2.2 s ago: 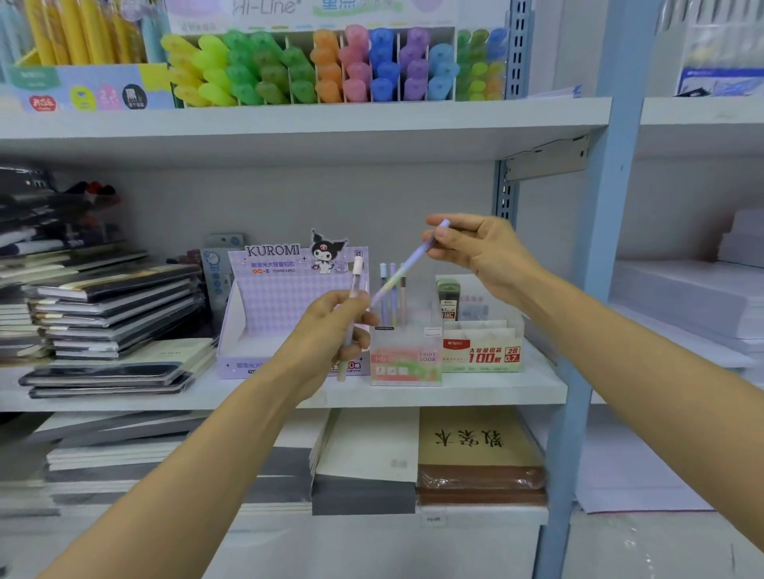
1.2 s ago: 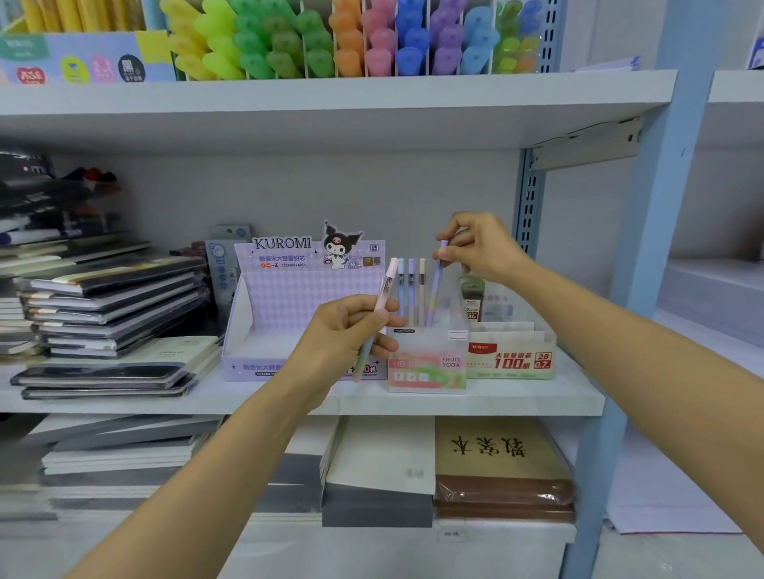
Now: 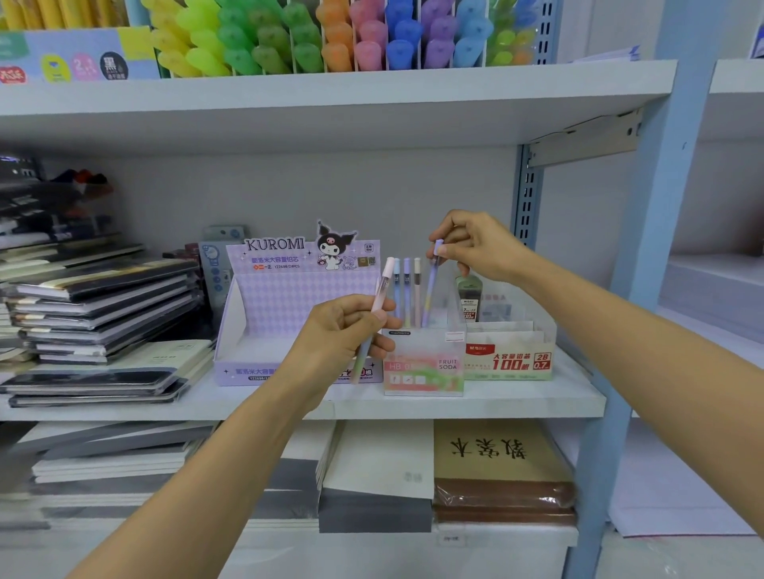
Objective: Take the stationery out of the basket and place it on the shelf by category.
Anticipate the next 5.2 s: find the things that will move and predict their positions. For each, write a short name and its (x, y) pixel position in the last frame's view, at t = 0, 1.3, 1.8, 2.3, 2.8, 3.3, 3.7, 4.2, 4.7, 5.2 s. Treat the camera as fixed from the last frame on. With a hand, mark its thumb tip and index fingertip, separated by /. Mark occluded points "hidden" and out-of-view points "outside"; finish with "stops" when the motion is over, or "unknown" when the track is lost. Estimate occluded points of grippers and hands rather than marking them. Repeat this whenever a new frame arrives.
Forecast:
pink gradient pen: (374, 316) (377, 317) (376, 315) (408, 287) (468, 256) (446, 289) (443, 294) stops
left hand: (380, 313)/(392, 308) (384, 318)/(396, 312) (383, 315)/(394, 308) (403, 293)/(420, 300) (416, 361)/(422, 318) (404, 368)/(420, 321) (397, 367)/(420, 321) (395, 374)/(416, 320) outside outside
right hand: (437, 249)/(435, 244) (434, 254)/(427, 246) (425, 232)/(420, 236) (439, 234)/(424, 222) (483, 209)/(479, 207) (451, 248)/(452, 246) (442, 256)/(445, 249) (446, 244)/(439, 243) outside outside

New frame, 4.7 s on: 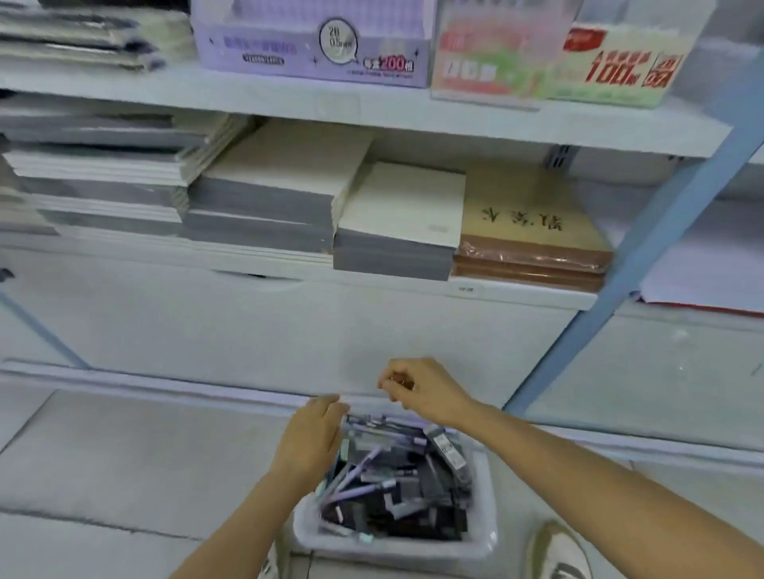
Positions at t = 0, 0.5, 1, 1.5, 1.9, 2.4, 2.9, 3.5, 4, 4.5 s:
light blue gradient pen: (362, 491) (362, 491) (362, 491) (357, 483) (349, 476) (365, 466) (392, 320) outside outside outside
purple gradient pen: (356, 472) (356, 472) (356, 472) (356, 472) (344, 470) (349, 461) (360, 355) outside outside outside
green-capped pencil lead case: hidden hidden (369, 441) (312, 461) (312, 468) (320, 439) (337, 348) outside outside outside
green-capped pencil lead case: hidden hidden (345, 421) (307, 463) (307, 472) (313, 441) hidden hidden hidden hidden
green-capped pencil lead case: hidden hidden (336, 426) (301, 470) (302, 480) hidden hidden hidden hidden hidden
left hand: (333, 421)/(345, 403) (322, 459)/(328, 431) (372, 406)/(380, 403) (326, 448)/(326, 456) (325, 455)/(324, 467) (343, 439)/(335, 451) (381, 341)/(376, 359) outside outside outside
right hand: (387, 380)/(384, 388) (386, 451)/(389, 440) (377, 445)/(369, 452) (375, 477)/(374, 473) (358, 452)/(362, 447) (362, 414)/(361, 414) (391, 272)/(402, 261) outside outside outside

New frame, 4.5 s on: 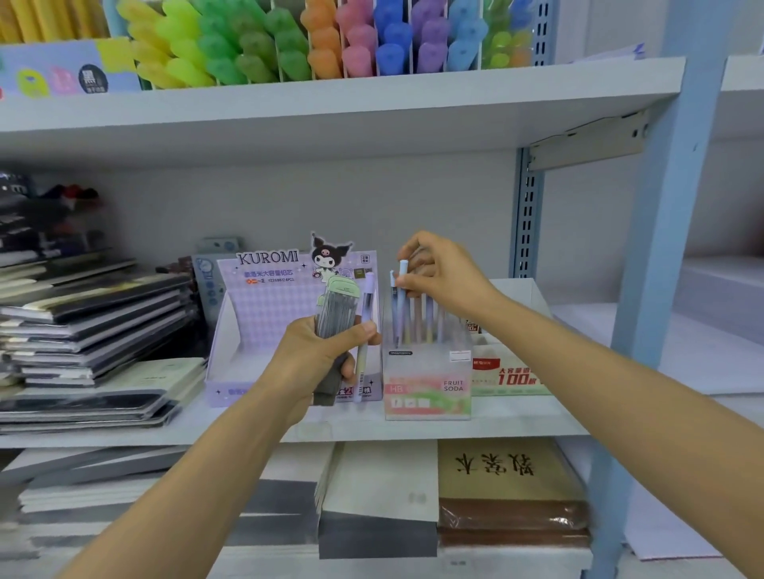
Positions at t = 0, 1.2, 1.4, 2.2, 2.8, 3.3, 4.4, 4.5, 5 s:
purple gradient pen: (364, 334) (410, 291) (425, 288) (414, 305) (406, 313) (406, 312) hidden hidden hidden
green-capped pencil lead case: (335, 334) (343, 327) (334, 328) (347, 327) (351, 331) (350, 328) (505, 292) (510, 285) (485, 292)
green-capped pencil lead case: hidden hidden hidden (334, 331) (338, 335) (337, 332) (414, 330) stops
green-capped pencil lead case: hidden hidden hidden (328, 340) (331, 344) (329, 341) hidden hidden (403, 348)
left hand: (371, 322)/(367, 329) (379, 302)/(371, 314) (351, 310)/(362, 311) (362, 310)/(370, 309) (365, 313)/(373, 310) (364, 310)/(372, 309) (417, 298)/(448, 307) (410, 300)/(446, 306) (423, 299)/(445, 309)
right hand: (398, 280)/(403, 262) (433, 224)/(429, 226) (440, 227)/(442, 229) (420, 254)/(422, 252) (400, 280)/(407, 274) (386, 280)/(395, 272) (511, 244)/(513, 254) (512, 256)/(516, 248) (487, 277)/(477, 260)

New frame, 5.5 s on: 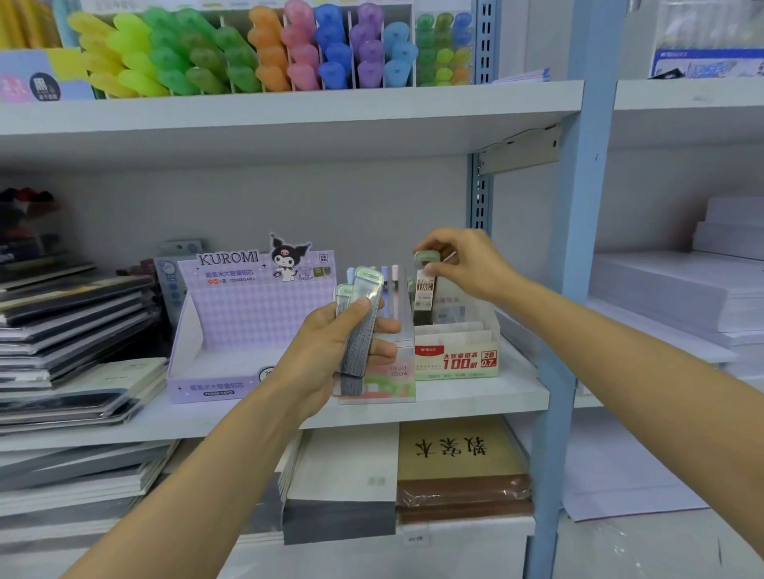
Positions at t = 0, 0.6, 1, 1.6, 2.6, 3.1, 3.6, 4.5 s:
green-capped pencil lead case: (425, 286) (442, 306) (449, 314) (449, 314) hidden hidden hidden hidden
green-capped pencil lead case: (361, 322) (365, 323) (382, 322) (457, 261) (449, 311) (449, 311) hidden hidden
green-capped pencil lead case: (346, 339) (350, 341) (367, 342) (367, 337) (388, 345) (473, 268) (452, 300) (451, 312)
left hand: (366, 294)/(383, 305) (371, 296)/(384, 306) (388, 293)/(399, 304) (385, 299)/(392, 301) (399, 318)/(383, 299) (437, 368)/(435, 311) (432, 375)/(428, 319) (419, 383)/(427, 320)
right hand: (425, 267)/(415, 250) (441, 276)/(433, 276) (396, 263)/(390, 274) (467, 230)/(459, 220) (425, 258)/(415, 256) (483, 229)/(473, 231) (450, 270)/(443, 271) (449, 359)/(445, 333)

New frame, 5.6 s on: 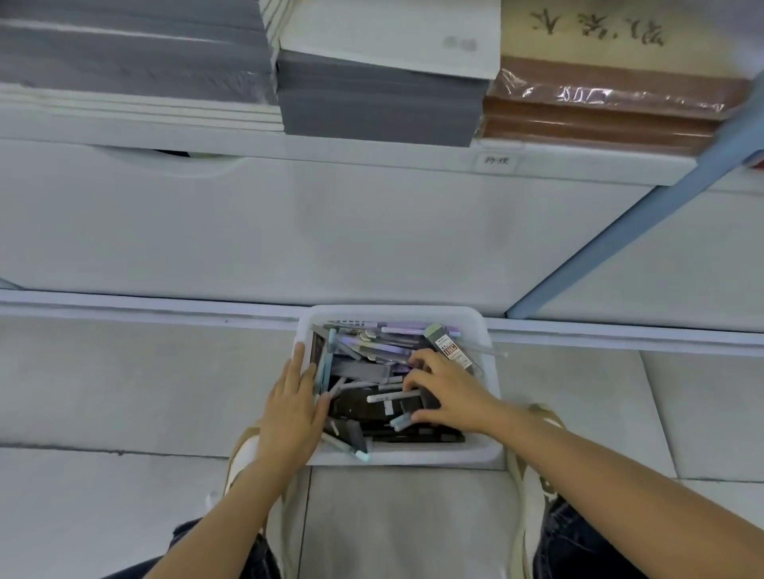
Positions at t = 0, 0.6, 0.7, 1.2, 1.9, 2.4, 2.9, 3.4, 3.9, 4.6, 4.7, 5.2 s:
green-capped pencil lead case: hidden (435, 389) (435, 380) (398, 390) (338, 389) (337, 353) (250, 327) hidden hidden hidden hidden hidden
green-capped pencil lead case: (359, 371) (359, 376) (365, 377) (375, 400) (353, 372) (358, 358) (282, 296) hidden hidden hidden hidden hidden
gray pen with white cap: hidden (413, 337) (418, 330) (382, 340) (336, 345) (358, 317) (258, 257) hidden hidden hidden hidden hidden
black lead box with orange artwork: hidden hidden hidden hidden (406, 422) (409, 373) (354, 275) hidden hidden hidden hidden hidden
black lead box with dark holographic artwork: hidden hidden hidden hidden hidden (382, 370) (318, 273) hidden hidden hidden hidden hidden
left hand: (328, 387)/(317, 353) (338, 380)/(338, 355) (350, 374)/(355, 352) (405, 372)/(409, 354) (346, 373)/(350, 366) (360, 337)/(365, 345) (318, 297)/(323, 303) unknown
right hand: (407, 414)/(402, 381) (419, 365)/(411, 353) (420, 357)/(412, 341) (382, 361)/(382, 337) (418, 428)/(411, 415) (403, 349)/(391, 346) (326, 239)/(322, 171) unknown

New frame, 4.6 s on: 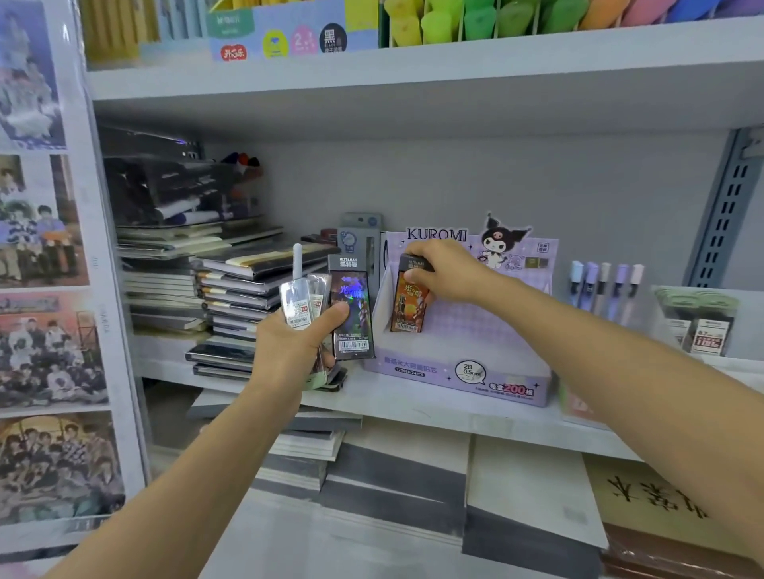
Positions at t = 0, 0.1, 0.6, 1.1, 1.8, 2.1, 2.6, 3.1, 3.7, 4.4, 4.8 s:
green-capped pencil lead case: (302, 326) (303, 324) (303, 324) (319, 343) (327, 348) (326, 346) (329, 341) (334, 345) (332, 345) (369, 341) (425, 330)
green-capped pencil lead case: (318, 313) (318, 311) (319, 310) (328, 330) (337, 335) (340, 330) (344, 323) (356, 327) (353, 328) (400, 327) (525, 321)
gray pen with white cap: (297, 275) (300, 272) (305, 274) (318, 300) (326, 299) (329, 293) (328, 289) (335, 279) (330, 280) (385, 268) (444, 259)
black lead box with orange artwork: (411, 294) (412, 285) (421, 301) (430, 308) (420, 310) (413, 311) (410, 322) (410, 322) hidden hidden hidden
black lead box with dark holographic artwork: (351, 307) (351, 306) (352, 310) (366, 326) (371, 329) (374, 329) (436, 277) (430, 291) (414, 308) (425, 320) hidden
left hand: (343, 304)/(334, 312) (345, 302)/(335, 308) (345, 302)/(338, 312) (360, 318)/(356, 330) (365, 321)/(362, 333) (368, 321)/(363, 333) (371, 312)/(367, 333) (365, 311)/(381, 314) (360, 315)/(369, 312) (406, 320)/(418, 316) (465, 305)/(469, 332)
right hand: (405, 271)/(408, 272) (408, 260)/(408, 260) (417, 277)/(421, 279) (444, 287)/(441, 282) (414, 292)/(416, 275) (415, 287)/(403, 263) (445, 252)/(445, 237) (441, 267)/(439, 252) (407, 287)/(404, 271) (397, 282)/(390, 261) (530, 316)/(519, 305)

